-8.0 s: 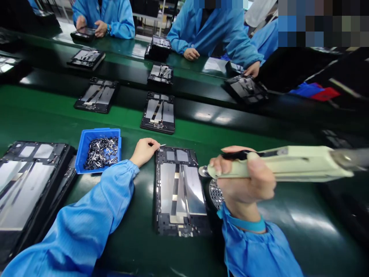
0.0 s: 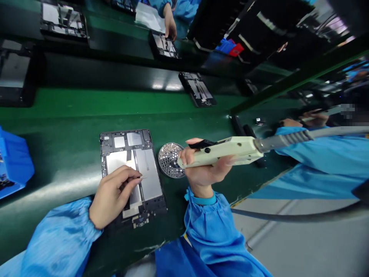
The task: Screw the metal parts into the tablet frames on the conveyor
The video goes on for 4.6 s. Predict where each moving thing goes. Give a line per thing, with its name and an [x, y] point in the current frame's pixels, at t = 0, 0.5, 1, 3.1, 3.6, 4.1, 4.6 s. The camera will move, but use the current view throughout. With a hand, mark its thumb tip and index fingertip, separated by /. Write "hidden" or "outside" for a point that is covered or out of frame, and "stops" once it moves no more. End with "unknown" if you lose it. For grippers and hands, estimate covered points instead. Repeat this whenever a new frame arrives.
cream electric screwdriver: [222, 152] [215, 150] [227, 147] [195, 156] [274, 142] [260, 142] [237, 138]
black tablet frame with silver panels: [132, 175] [132, 175] [132, 175] [85, 107] [73, 76] stops
small thin metal strip: [143, 176] [141, 173] [106, 136] hidden hidden hidden hidden
left hand: [138, 177]/[141, 180] [134, 173]/[134, 175] [101, 134]/[103, 137] [102, 128]/[103, 118] [120, 142]/[128, 143] unknown
right hand: [236, 156]/[189, 143] [223, 152]/[184, 145] [269, 159]/[188, 137] [239, 158]/[161, 134] [291, 148]/[222, 131] [274, 148]/[216, 134] [245, 141]/[200, 133]

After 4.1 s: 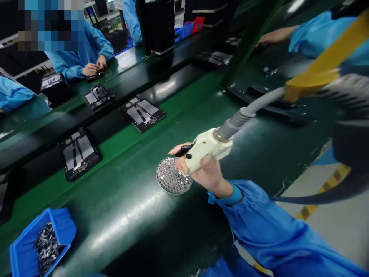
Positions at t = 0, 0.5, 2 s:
cream electric screwdriver: [205, 149] [192, 150] [196, 152]
right hand: [206, 158]/[174, 154] [191, 155]/[168, 154] [192, 158]/[174, 162]

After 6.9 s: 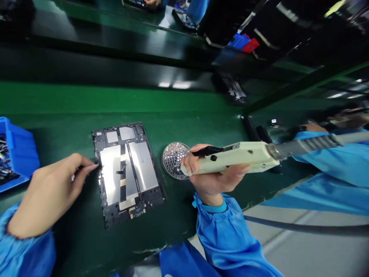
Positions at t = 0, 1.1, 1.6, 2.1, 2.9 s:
cream electric screwdriver: [229, 158] [259, 176] [263, 174] [265, 152] [83, 84]
small thin metal strip: [98, 165] [128, 174] [124, 179] [109, 146] [103, 133]
left hand: [88, 166]/[90, 168] [124, 175]/[123, 174] [120, 174]/[121, 180] [106, 147]/[107, 147] [97, 134]/[101, 135]
right hand: [249, 167]/[193, 151] [313, 198]/[212, 157] [312, 199]/[207, 159] [316, 168]/[199, 137] [57, 71]/[59, 93]

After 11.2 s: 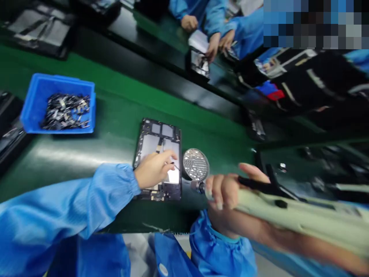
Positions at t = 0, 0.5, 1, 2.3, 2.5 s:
cream electric screwdriver: [291, 213] [257, 159] [254, 157] [177, 84] [173, 84]
small thin metal strip: [175, 165] [168, 139] [156, 123] [148, 120] [147, 120]
left hand: [172, 166]/[177, 164] [168, 138]/[161, 136] [157, 124]/[151, 121] [144, 118]/[147, 121] [143, 119]/[147, 121]
right hand: [282, 205]/[232, 173] [272, 165]/[224, 143] [267, 162]/[221, 147] [184, 74]/[156, 82] [177, 76]/[154, 84]

